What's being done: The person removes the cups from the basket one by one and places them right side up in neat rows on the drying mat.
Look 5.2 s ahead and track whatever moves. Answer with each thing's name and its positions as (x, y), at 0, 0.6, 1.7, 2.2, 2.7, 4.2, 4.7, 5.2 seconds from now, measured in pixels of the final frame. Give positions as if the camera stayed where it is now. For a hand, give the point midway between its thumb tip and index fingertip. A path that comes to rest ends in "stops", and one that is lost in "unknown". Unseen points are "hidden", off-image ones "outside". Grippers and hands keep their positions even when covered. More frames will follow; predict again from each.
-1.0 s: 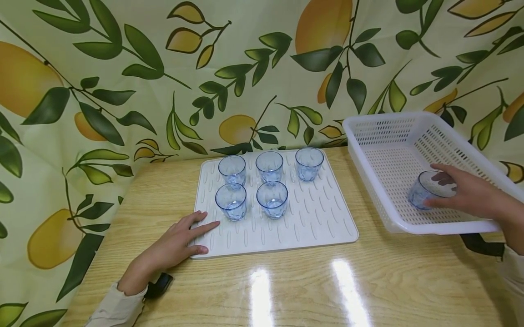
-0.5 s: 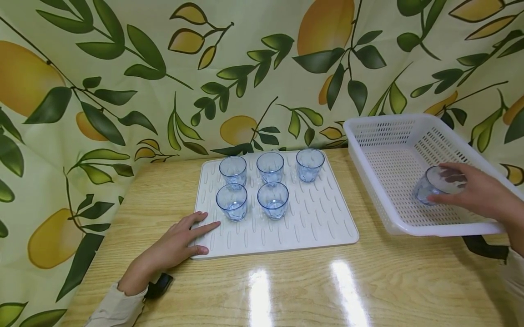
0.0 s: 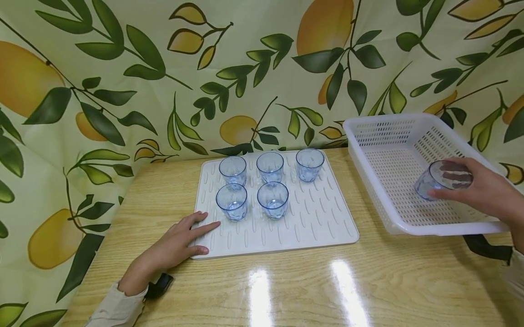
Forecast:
clear blue cup: (443, 180) (444, 179) (446, 178) (445, 179) (443, 179) (439, 182) (424, 183) (383, 189)
right hand: (448, 175) (446, 173) (449, 172) (444, 172) (442, 173) (438, 176) (418, 179) (378, 186)

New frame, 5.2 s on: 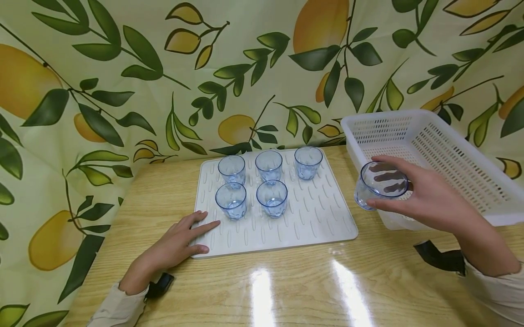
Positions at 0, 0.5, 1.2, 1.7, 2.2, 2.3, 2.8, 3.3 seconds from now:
clear blue cup: (381, 185) (357, 191) (329, 200) (323, 193) (321, 192) stops
right hand: (376, 183) (351, 188) (323, 196) (319, 191) (317, 187) stops

